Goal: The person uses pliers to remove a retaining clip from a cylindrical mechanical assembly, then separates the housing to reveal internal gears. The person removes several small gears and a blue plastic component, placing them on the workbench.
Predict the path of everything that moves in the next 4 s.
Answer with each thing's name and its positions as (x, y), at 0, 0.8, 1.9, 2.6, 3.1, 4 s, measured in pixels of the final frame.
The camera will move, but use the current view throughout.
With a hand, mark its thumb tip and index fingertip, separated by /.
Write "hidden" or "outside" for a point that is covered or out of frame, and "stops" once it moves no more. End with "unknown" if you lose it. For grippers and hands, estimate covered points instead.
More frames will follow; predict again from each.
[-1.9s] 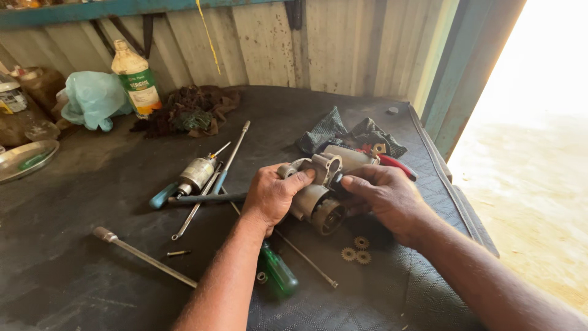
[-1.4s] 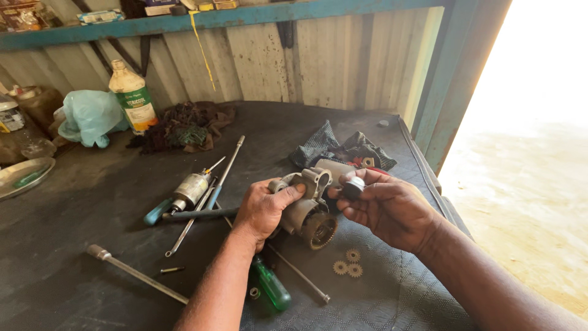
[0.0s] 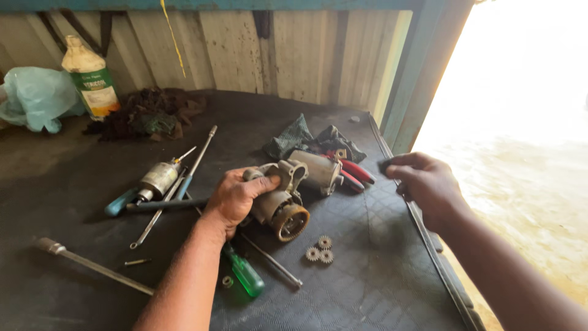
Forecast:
cast metal starter housing: (274, 187) (278, 187) (282, 189) (282, 187) (284, 187) (263, 170)
pinion drive assembly with yellow lever: (290, 222) (291, 221) (290, 225) (290, 225) (292, 223) (286, 195)
small black and silver plug: (387, 167) hidden (373, 149) hidden hidden hidden
blue-green checked rag: (308, 141) (308, 141) (315, 133) (307, 154) (307, 154) (332, 128)
left hand: (275, 178)/(279, 182) (277, 177)/(281, 179) (281, 172)/(287, 176) (284, 172)/(288, 179) (283, 170)/(286, 177) (262, 154)/(257, 153)
right hand: (390, 173)/(386, 167) (370, 138)/(374, 139) (357, 96)/(360, 105) (261, 142)/(251, 127) (263, 141)/(265, 120) (355, 98)/(350, 108)

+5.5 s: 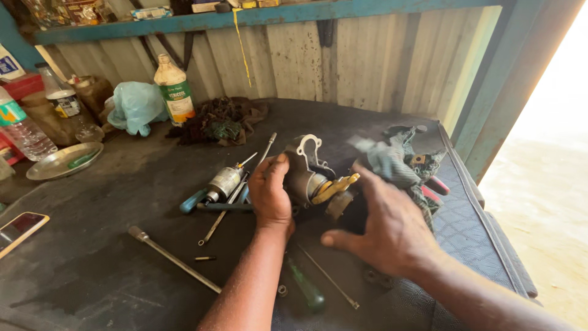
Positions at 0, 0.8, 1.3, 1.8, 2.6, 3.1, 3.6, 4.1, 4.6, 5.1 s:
cast metal starter housing: (301, 170) (261, 161) (275, 161) (281, 163) (269, 155) stops
pinion drive assembly with yellow lever: (333, 195) (355, 198) (345, 208) (352, 198) (352, 206) (336, 209) (320, 204) stops
blue-green checked rag: (397, 165) (397, 165) (397, 165) (397, 165) (397, 165) (397, 165) (390, 188) (454, 86) (280, 148) (263, 157)
left hand: (281, 159)/(290, 160) (230, 147)/(252, 135) (247, 146)/(266, 141) (282, 146)/(287, 137) (347, 205)/(351, 200) (327, 190)/(316, 173) (299, 165)/(294, 164) (290, 141)/(299, 145) (220, 144)/(270, 130) (217, 136)/(248, 131)
right hand: (329, 233)/(357, 166) (364, 219)/(364, 189) (350, 230)/(358, 191) (372, 216)/(359, 187) (372, 188)/(354, 184) (365, 196)/(353, 178) (389, 182)/(401, 156) (531, 19)/(488, 8) (246, 167)/(240, 145) (333, 164)/(319, 158)

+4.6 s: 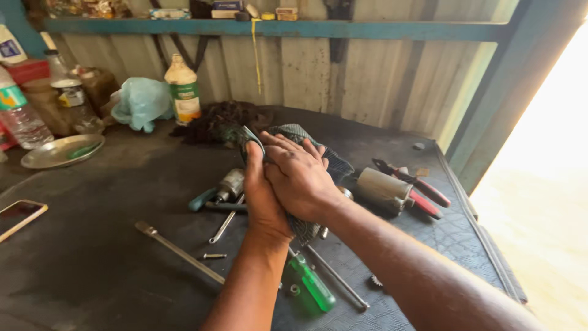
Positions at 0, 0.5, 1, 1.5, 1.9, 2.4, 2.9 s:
blue-green checked rag: (303, 152) (283, 159) (387, 156) (350, 155) (322, 156) (350, 194) (410, 192)
left hand: (243, 144)/(290, 135) (242, 136)/(270, 134) (460, 233)/(408, 152) (390, 190)/(353, 136) (308, 142)/(321, 157) (344, 161)/(376, 150) (402, 187)/(414, 184)
right hand: (267, 168)/(260, 147) (354, 170)/(337, 164) (417, 150)/(395, 153) (379, 163)/(348, 161) (326, 189)/(311, 177) (350, 182)/(346, 135) (407, 143)/(402, 117)

